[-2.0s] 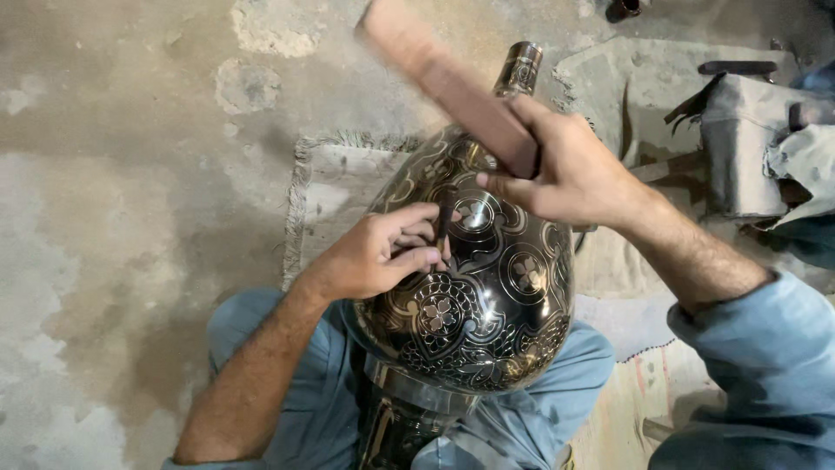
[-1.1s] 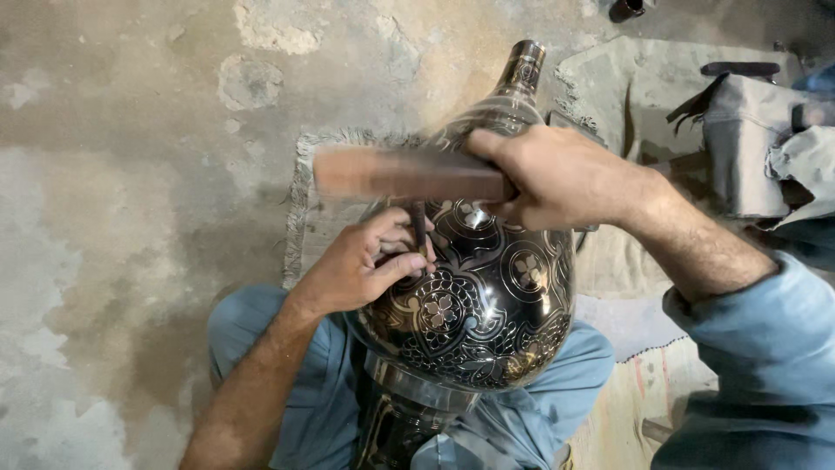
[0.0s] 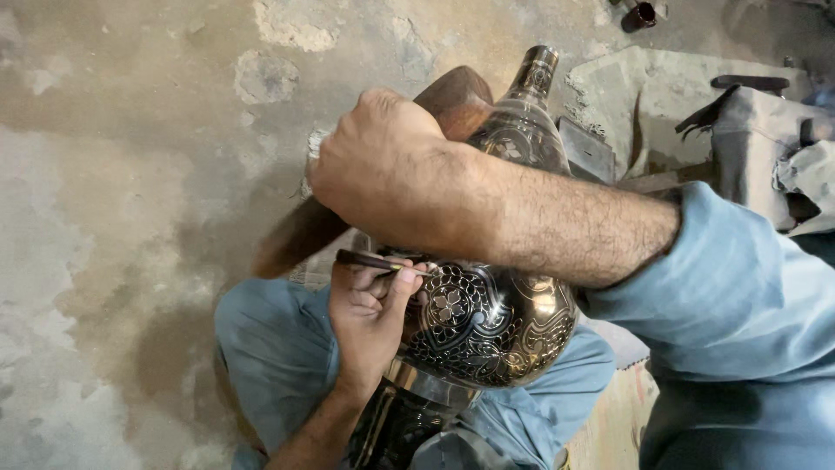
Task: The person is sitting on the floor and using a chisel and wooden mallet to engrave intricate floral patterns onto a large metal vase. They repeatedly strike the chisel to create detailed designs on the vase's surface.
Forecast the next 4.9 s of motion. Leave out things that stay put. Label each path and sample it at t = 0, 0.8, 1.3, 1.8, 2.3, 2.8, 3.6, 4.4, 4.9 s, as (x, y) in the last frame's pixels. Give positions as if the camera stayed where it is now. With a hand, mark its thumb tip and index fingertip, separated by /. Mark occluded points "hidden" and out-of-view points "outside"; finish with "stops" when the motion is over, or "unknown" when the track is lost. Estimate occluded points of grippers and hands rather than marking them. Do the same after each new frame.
wooden mallet stick: (372, 172) (396, 159) (507, 143) (480, 161) (432, 156) (354, 162) (347, 161) (550, 197) (490, 177)
small metal chisel: (384, 264) (384, 254) (424, 236) (416, 238) (393, 250) (381, 264) (380, 262) (432, 238) (414, 241)
left hand: (408, 271)/(395, 262) (403, 263)/(383, 245) (424, 263)/(433, 225) (420, 265)/(422, 232) (407, 264)/(390, 240) (406, 272)/(387, 260) (401, 272)/(380, 257) (425, 267)/(447, 229) (415, 268)/(422, 232)
right hand: (374, 208)/(368, 177) (408, 176)/(389, 157) (501, 185)/(503, 124) (491, 172)/(471, 146) (442, 174)/(402, 149) (373, 204)/(383, 178) (347, 197)/(340, 171) (547, 218)/(547, 178) (504, 192)/(484, 152)

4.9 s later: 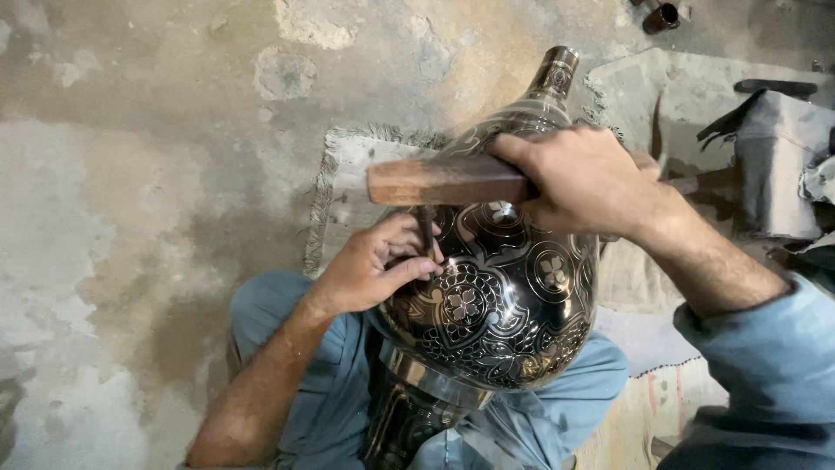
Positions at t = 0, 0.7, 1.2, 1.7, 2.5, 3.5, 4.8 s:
wooden mallet stick: (506, 178) (374, 170) (334, 156) (399, 159) (585, 189) (450, 153) (391, 160)
small metal chisel: (428, 240) (388, 270) (382, 266) (395, 253) (445, 252) (402, 245) (385, 273)
left hand: (428, 267)/(436, 231) (412, 280)/(397, 266) (402, 275)/(381, 259) (410, 268)/(394, 242) (432, 275)/(463, 255) (411, 266)/(407, 237) (406, 284)/(391, 269)
right hand: (520, 193)/(501, 152) (360, 204)/(366, 188) (351, 164)/(328, 141) (409, 180)/(395, 167) (556, 238)/(569, 194) (454, 166)/(428, 146) (368, 205)/(388, 183)

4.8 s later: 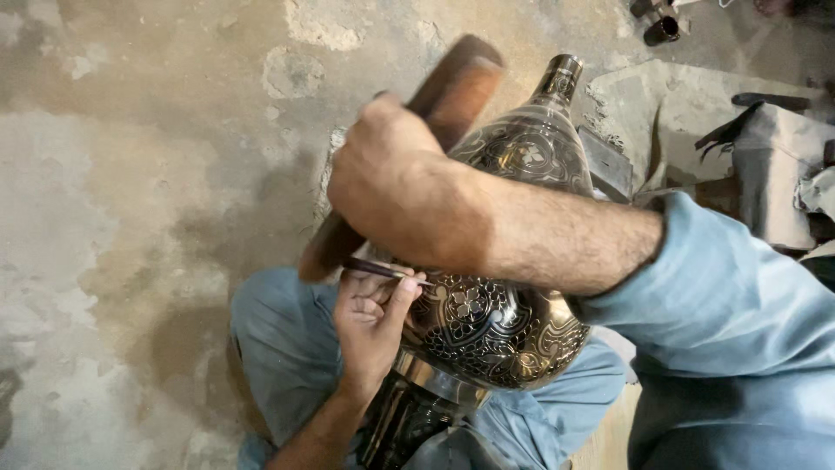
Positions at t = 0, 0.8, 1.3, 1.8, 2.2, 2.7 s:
wooden mallet stick: (398, 159) (390, 141) (472, 161) (568, 189) (525, 191) (464, 156)
small metal chisel: (388, 272) (395, 243) (414, 237) (446, 252) (438, 243) (409, 238)
left hand: (408, 283)/(393, 268) (407, 263)/(401, 232) (419, 260)/(427, 225) (432, 271)/(465, 250) (428, 269)/(448, 242) (413, 262)/(413, 225)
right hand: (373, 203)/(394, 183) (437, 163)/(409, 146) (486, 170)/(461, 147) (541, 237)/(547, 182) (538, 225)/(539, 184) (478, 173)/(466, 146)

